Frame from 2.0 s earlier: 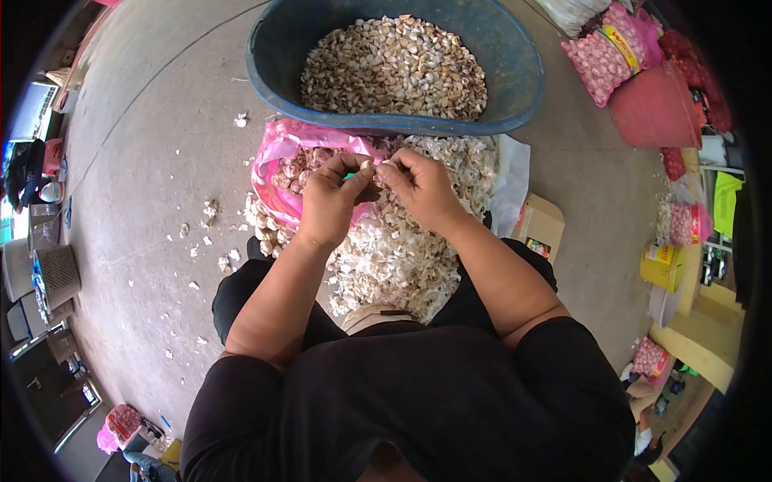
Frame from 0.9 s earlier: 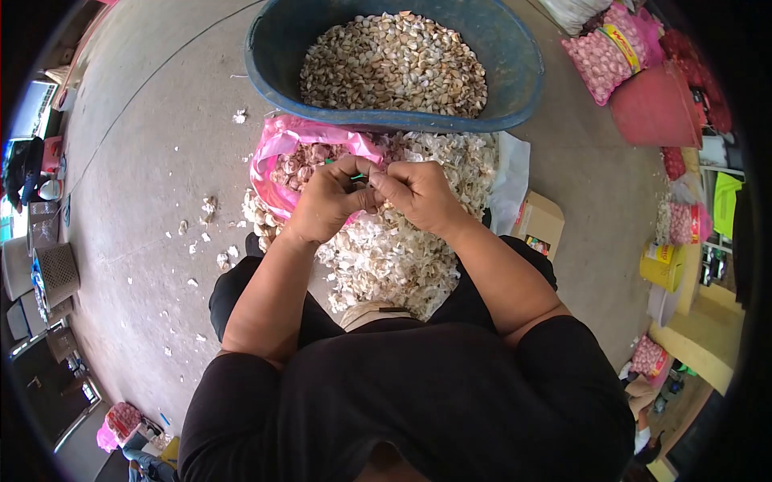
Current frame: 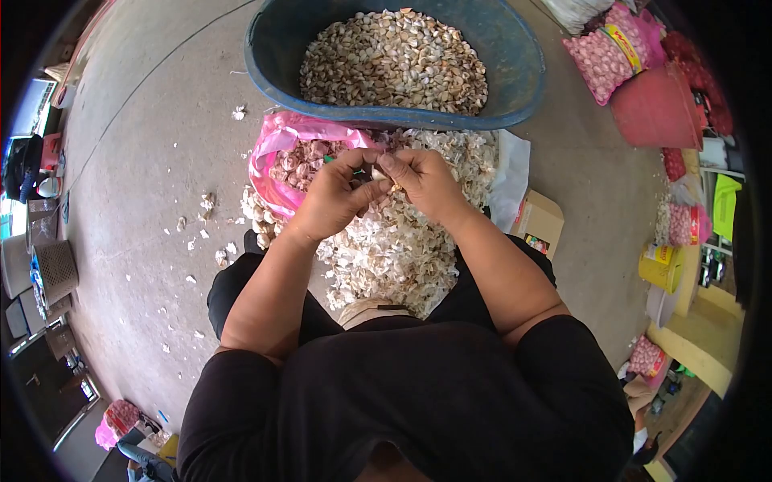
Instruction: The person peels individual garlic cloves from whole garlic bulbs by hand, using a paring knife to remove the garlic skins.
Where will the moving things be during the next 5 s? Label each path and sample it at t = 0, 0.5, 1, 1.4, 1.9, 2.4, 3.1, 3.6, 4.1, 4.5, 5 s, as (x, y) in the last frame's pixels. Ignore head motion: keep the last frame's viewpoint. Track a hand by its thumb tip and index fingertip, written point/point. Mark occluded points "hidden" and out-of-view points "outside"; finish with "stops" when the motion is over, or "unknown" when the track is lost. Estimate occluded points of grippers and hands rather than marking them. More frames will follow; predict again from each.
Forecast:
small garlic piece: (381, 176) (374, 158) (405, 185) hidden hidden hidden hidden hidden hidden hidden hidden
white garlic bulb: hidden hidden hidden hidden hidden hidden (342, 182) (369, 192) stops
left hand: (389, 184)/(387, 165) (376, 165)/(384, 157) (356, 165)/(366, 178) (366, 182)/(368, 171) (314, 173)/(304, 176) (317, 154)/(310, 147) (327, 172)/(344, 170) (360, 162)/(372, 175) (351, 151)/(374, 183) (346, 157)/(368, 171) (358, 164)/(373, 169)
right hand: (382, 161)/(380, 176) (375, 164)/(384, 169) (392, 191)/(394, 184) (404, 145)/(400, 157) (343, 174)/(343, 174) (355, 171)/(353, 168) (350, 196)/(351, 174) (368, 205)/(386, 212) (404, 167)/(419, 157) (361, 191)/(377, 177) (373, 175)/(378, 182)

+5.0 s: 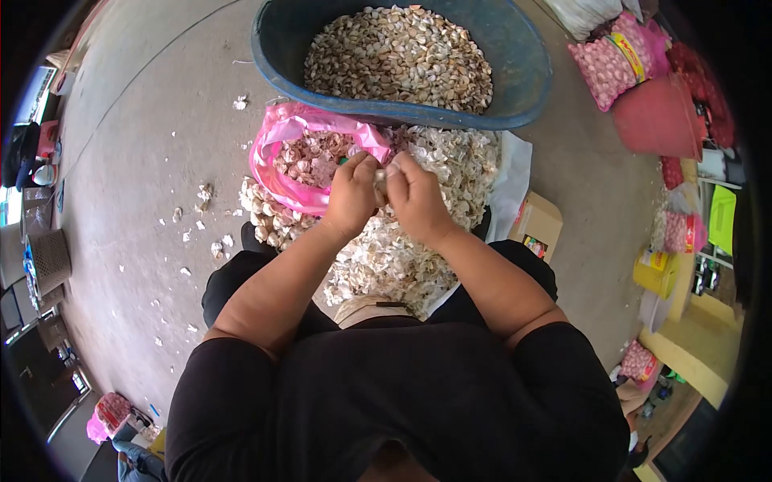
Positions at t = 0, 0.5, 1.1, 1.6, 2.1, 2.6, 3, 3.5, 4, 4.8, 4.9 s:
white garlic bulb: (380, 182) (393, 174) (383, 168) (378, 181) (371, 184) (359, 192) (374, 207) (386, 177) (382, 172) (387, 166) (386, 166)
left hand: (370, 158)/(384, 164) (379, 151)/(387, 164) (388, 163)/(388, 166) (383, 163)/(385, 170) (375, 163)/(380, 168) (373, 169)/(381, 174) (388, 218)/(384, 208) (381, 167)/(389, 162) (370, 148)/(389, 162) (382, 162)/(386, 157) (376, 158)/(384, 160)
right hand: (386, 169)/(390, 177) (398, 154)/(391, 159) (390, 180)/(389, 159) (401, 168)/(390, 162) (396, 175)/(393, 169) (417, 151)/(406, 159) (426, 145)/(416, 152) (397, 158)/(396, 149) (406, 145)/(406, 151) (392, 163)/(398, 169) (394, 163)/(398, 169)

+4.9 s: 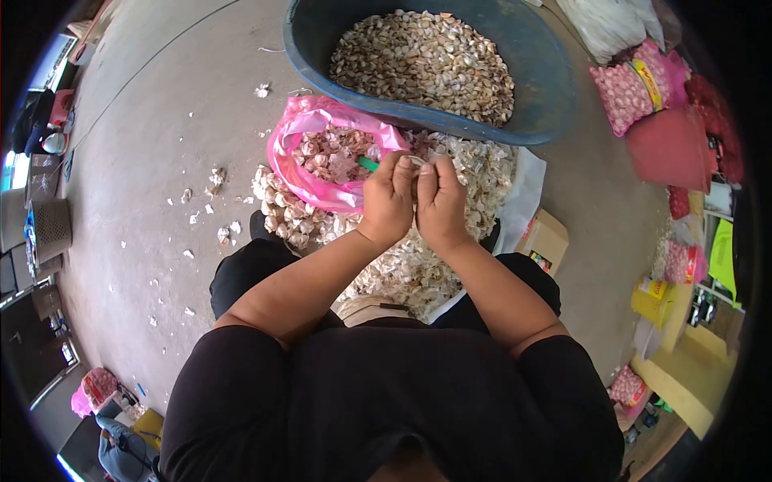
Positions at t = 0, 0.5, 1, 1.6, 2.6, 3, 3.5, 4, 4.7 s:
white garlic bulb: (415, 169) (408, 173) (409, 162) (409, 174) (407, 157) (408, 164) (401, 160) stops
left hand: (406, 160)/(412, 163) (390, 152)/(399, 160) (400, 157)/(401, 160) (393, 159)/(405, 170) (401, 165)/(400, 147) (412, 175)/(412, 161) (397, 161)/(403, 151) (406, 166)/(413, 159) (411, 171)/(406, 147)
right hand: (423, 167)/(426, 173) (423, 167)/(420, 171) (416, 164)/(414, 164) (414, 170)/(415, 173) (418, 177)/(421, 163) (418, 182)/(423, 172) (408, 169)/(417, 152) (421, 158)/(419, 145) (423, 169)/(429, 154)

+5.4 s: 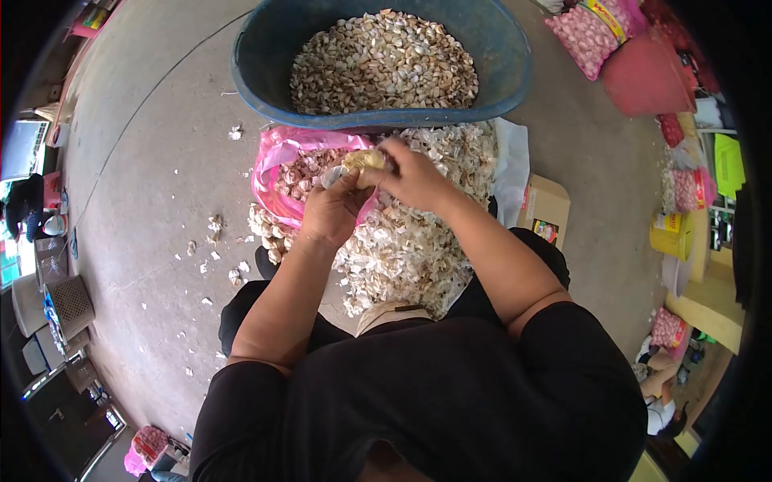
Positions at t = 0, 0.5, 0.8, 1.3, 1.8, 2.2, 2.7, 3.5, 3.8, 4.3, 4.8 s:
white garlic bulb: (362, 163) (369, 162) (370, 178) (368, 181) (380, 180) (374, 183) (353, 169) (373, 171) (365, 184) (362, 181) (356, 177)
left hand: (350, 174)/(355, 162) (382, 178)/(374, 166) (365, 187)/(360, 167) (350, 169)/(362, 174) (367, 169)/(375, 175) (368, 179)/(369, 173) (341, 160)/(351, 155) (374, 180)/(367, 166) (361, 187)/(349, 179) (341, 164)/(365, 181) (355, 189)/(350, 170)
right hand: (370, 171)/(377, 149) (374, 175)/(383, 163) (372, 180)/(378, 162) (367, 176)/(379, 178) (383, 168)/(382, 165) (380, 186)/(386, 180) (393, 164)/(396, 163) (379, 181)/(383, 170) (368, 194)/(364, 188) (371, 213)/(372, 206) (400, 176)/(402, 156)

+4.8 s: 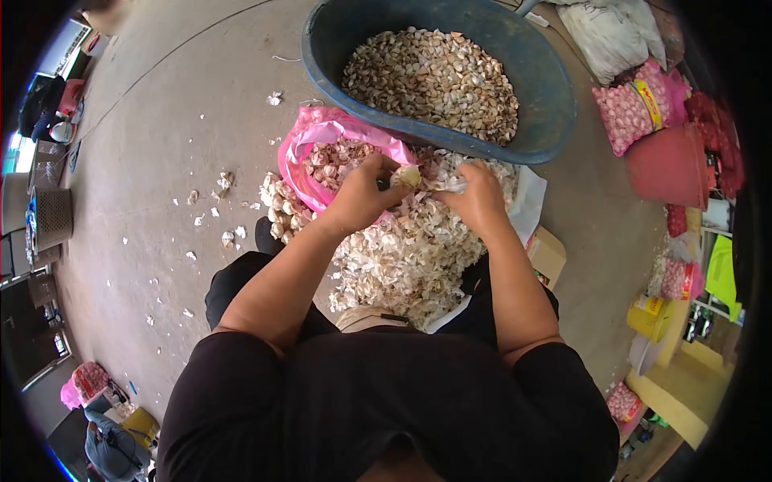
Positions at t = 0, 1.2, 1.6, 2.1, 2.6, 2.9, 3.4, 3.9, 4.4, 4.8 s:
white garlic bulb: (407, 178) (423, 198) hidden hidden hidden hidden hidden hidden hidden hidden
pale garlic clove: hidden hidden hidden hidden hidden hidden hidden (441, 203) (422, 189) (429, 191)
plump yellowish garlic clove: hidden hidden (452, 197) (484, 203) (510, 209) (521, 192) hidden hidden hidden hidden
left hand: (404, 190)/(402, 170) (411, 205)/(405, 192) (430, 185)/(434, 183) (445, 195)/(448, 202) (483, 105)/(458, 88) (527, 205)/(518, 183) (467, 235)/(455, 196) (442, 215)/(436, 202) (417, 196)/(412, 189) (420, 194)/(415, 186)
right hand: (444, 191)/(451, 174) (413, 208)/(415, 196) (459, 186)/(452, 184) (463, 202)/(465, 202) (528, 187)/(510, 190) (534, 185)/(526, 182) (466, 210)/(468, 200) (441, 212)/(448, 201) (424, 192)/(426, 186) (434, 192)/(431, 186)

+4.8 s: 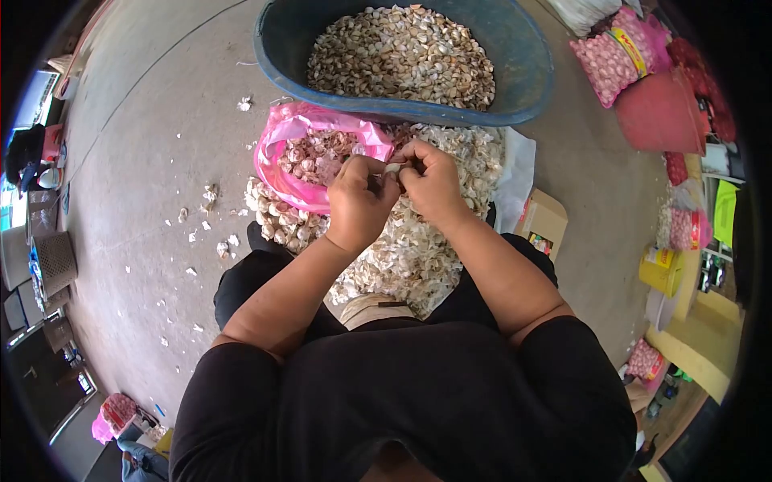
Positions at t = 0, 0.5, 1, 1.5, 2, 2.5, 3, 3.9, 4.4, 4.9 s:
pale garlic clove: (393, 169) (388, 158) (385, 168) (386, 158) (403, 166) (418, 173) (405, 66) hidden hidden hidden
plump yellowish garlic clove: hidden hidden hidden hidden hidden (418, 190) (429, 156) (452, 147) (442, 171) (379, 57)
left hand: (384, 173)/(377, 166) (386, 158)/(390, 153) (388, 161)/(392, 163) (386, 155)/(385, 156) (365, 151)/(372, 148) (411, 185)/(406, 166) (418, 76)/(412, 53) (445, 144)/(449, 142) (425, 154)/(434, 155) (393, 23)/(377, 10)
right hand: (400, 169)/(395, 162) (389, 177)/(395, 171) (393, 179)/(394, 181) (392, 166)/(391, 181) (410, 174)/(427, 186) (434, 148)/(410, 165) (461, 131)/(431, 137) (454, 151)/(457, 147) (453, 173)/(454, 163) (461, 129)/(455, 136)

